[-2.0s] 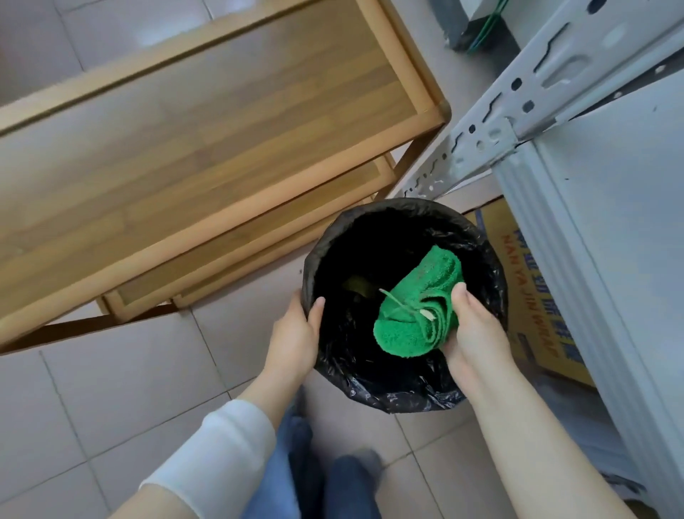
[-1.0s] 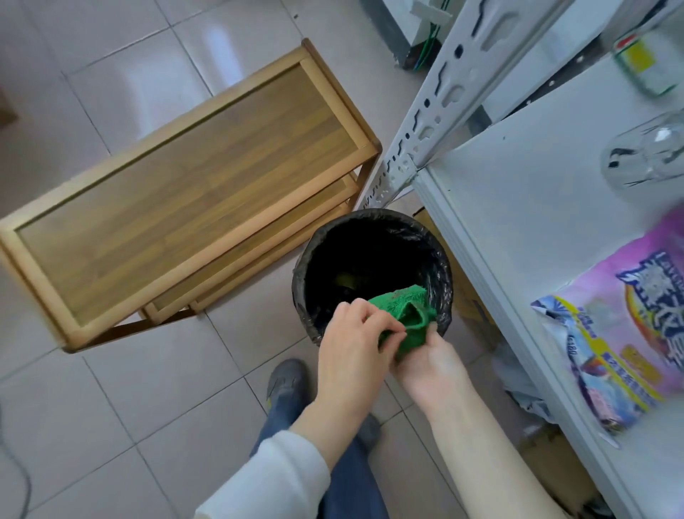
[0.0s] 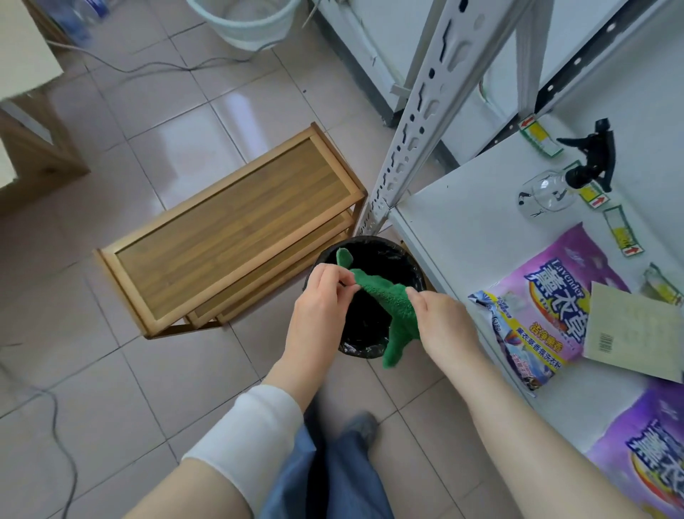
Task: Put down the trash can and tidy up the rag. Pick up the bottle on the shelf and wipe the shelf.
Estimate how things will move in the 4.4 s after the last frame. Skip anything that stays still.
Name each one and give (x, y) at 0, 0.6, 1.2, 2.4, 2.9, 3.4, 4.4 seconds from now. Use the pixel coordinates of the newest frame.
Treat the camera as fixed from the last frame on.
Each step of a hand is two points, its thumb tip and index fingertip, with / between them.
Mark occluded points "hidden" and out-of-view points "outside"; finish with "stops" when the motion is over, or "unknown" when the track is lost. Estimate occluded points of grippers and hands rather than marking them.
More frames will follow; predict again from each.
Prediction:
green rag: (389, 305) (374, 300) hidden hidden hidden hidden hidden
left hand: (356, 283)/(348, 284) (235, 165)/(242, 161) unknown
right hand: (411, 280)/(425, 318) (492, 359)/(533, 276) unknown

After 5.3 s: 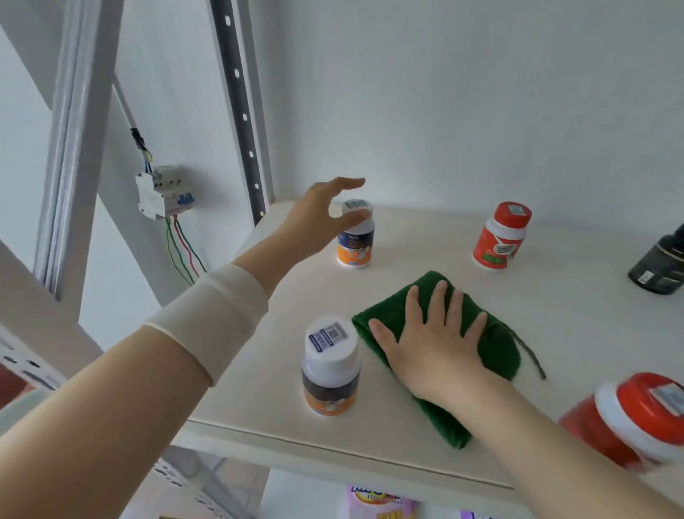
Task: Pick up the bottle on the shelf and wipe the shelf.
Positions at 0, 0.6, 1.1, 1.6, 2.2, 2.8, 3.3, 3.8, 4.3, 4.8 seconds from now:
green rag: (438, 348) (353, 253) (342, 225) (328, 239) (340, 289) (430, 344) (443, 324) (364, 376) (415, 426) (275, 425)
small white bottle with navy and orange label: (355, 235) (283, 162) (257, 168) (252, 162) (303, 206) (347, 249) (351, 255) stops
large white bottle with navy and orange label: (331, 366) (331, 366) (331, 366) (331, 366) (331, 366) (331, 366) (331, 366) (187, 303) (200, 278) (246, 294)
left hand: (367, 207)/(365, 178) (284, 125)/(283, 111) (252, 128)/(250, 117) (246, 118)/(244, 108) (308, 172)/(307, 157) (358, 223)/(361, 202) (353, 371)/(362, 307) (181, 300)/(168, 244) (180, 274)/(176, 209) (243, 291)/(238, 238)
right hand: (375, 314)/(417, 282) (314, 251)/(312, 229) (312, 214)/(314, 200) (296, 236)/(291, 217) (304, 282)/(295, 254) (386, 317)/(388, 279) (392, 301)/(407, 271) (299, 357)/(325, 308) (355, 393)/(366, 338) (222, 455)/(209, 412)

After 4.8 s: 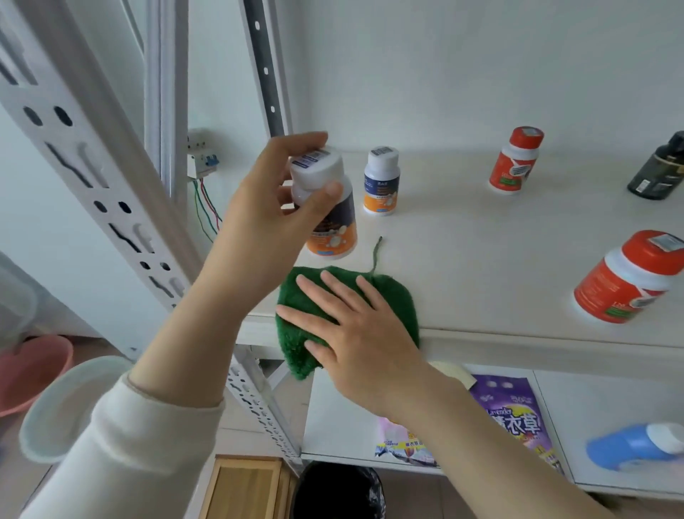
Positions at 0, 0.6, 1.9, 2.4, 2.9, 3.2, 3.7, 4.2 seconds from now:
green rag: (347, 318) (473, 285) (476, 265) (505, 218) (515, 187) (585, 235) (525, 168) (564, 209)
large white bottle with navy and orange label: (324, 203) (383, 261) (367, 271) stops
small red and white bottle: (515, 161) (515, 161) hidden (491, 129) (477, 148) (492, 158) (486, 160) hidden
left hand: (342, 181)/(336, 138) (405, 251)/(406, 211) unknown
right hand: (312, 338)/(290, 315) (429, 256)/(429, 229) (467, 261)/(425, 237) (509, 219)/(479, 193) (515, 190)/(499, 167) (590, 251)/(548, 211) (526, 168)/(521, 148) (568, 212)/(561, 185)

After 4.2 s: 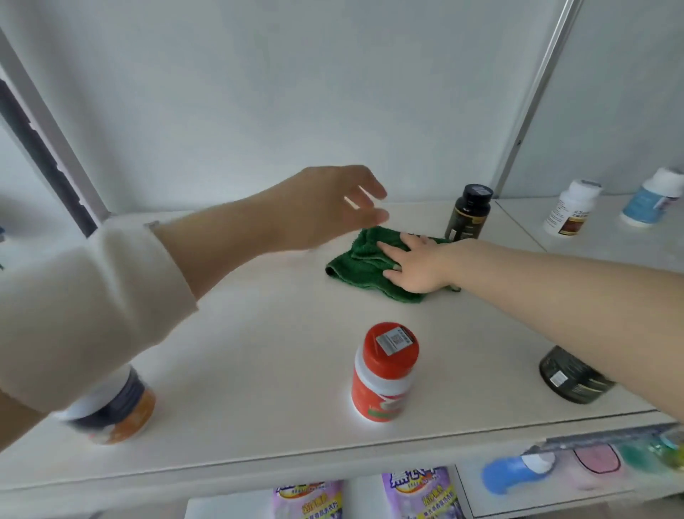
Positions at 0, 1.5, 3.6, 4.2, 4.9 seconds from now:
green rag: (383, 264) (399, 288) (481, 377) (540, 391) (584, 336)
large red and white bottle: (385, 371) (242, 316) (346, 333) stops
large black bottle with gold label: (577, 375) (577, 375) (580, 247) (500, 284) (545, 349)
left hand: (393, 212)/(390, 197) (266, 293)/(246, 249) (644, 225)/(622, 193) (557, 271)/(554, 236) (617, 352)/(607, 311)
right hand: (382, 269)/(381, 238) (361, 274)/(389, 258) (466, 363)/(439, 314) (526, 388)/(463, 335) (543, 325)/(519, 285)

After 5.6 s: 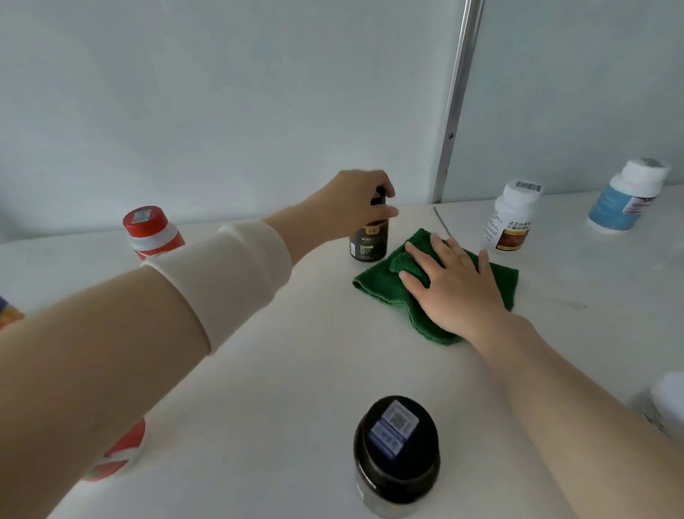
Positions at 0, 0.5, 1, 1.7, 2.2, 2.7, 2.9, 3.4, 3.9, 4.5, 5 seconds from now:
green rag: (436, 286) (319, 312) (313, 274) (298, 330) (294, 358) (289, 392) outside (363, 350) (426, 452) (467, 391) outside
large black bottle with gold label: (397, 455) (397, 455) (397, 455) (397, 455) (397, 455) (226, 389) (118, 349) (123, 328) (297, 363) (360, 419) (333, 440)
small black bottle with gold label: (369, 226) (328, 140) (269, 181) (360, 220) (363, 213) stops
left hand: (397, 207)/(391, 191) (357, 109)/(346, 89) (296, 154)/(284, 132) (385, 203)/(373, 186) (465, 297)/(446, 253) (249, 392)/(246, 308) (99, 328)/(85, 243) (87, 312)/(82, 224) (309, 370)/(317, 297) (399, 443)/(406, 382) (630, 287)/(595, 236)
right hand: (404, 267)/(406, 238) (290, 315)/(276, 277) (278, 275)/(269, 245) (264, 337)/(237, 305) unknown

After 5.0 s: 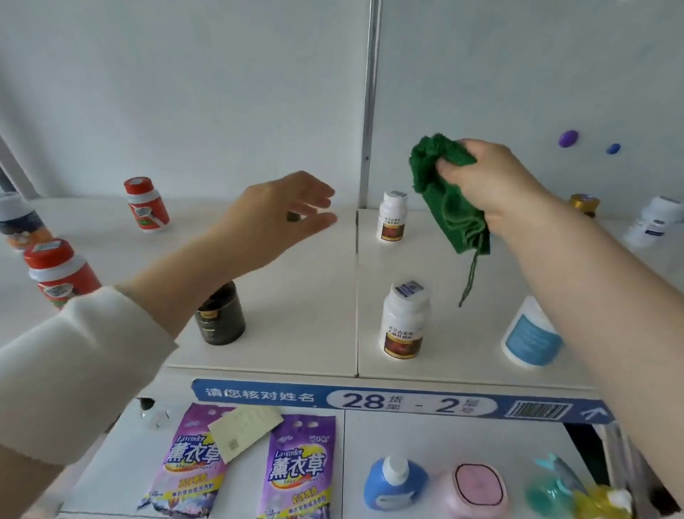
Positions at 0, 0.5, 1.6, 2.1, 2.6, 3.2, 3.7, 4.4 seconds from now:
green rag: (451, 195) (450, 259) (414, 259) (375, 241) (363, 238) (394, 281) (412, 292) (421, 346)
small white bottle with brown label: (392, 216) (392, 216) (380, 198) (371, 181) (363, 178) (399, 216) (405, 219) (405, 219)
large white bottle with brown label: (404, 320) (404, 320) (404, 320) (404, 320) (404, 320) (404, 320) (404, 320) (367, 290)
left hand: (333, 215)/(334, 194) (402, 208)/(407, 177) (393, 189)/(387, 174) (384, 168)/(376, 154) (377, 166)/(369, 150) (414, 206)/(406, 191) (428, 196)/(415, 170) (403, 272)/(408, 243)
right hand: (431, 159)/(426, 150) (445, 225)/(438, 213) (393, 252)/(382, 229) (352, 239)/(340, 221) (346, 235)/(334, 217) (386, 299)/(358, 277) (385, 299)/(372, 274) (391, 338)/(369, 315)

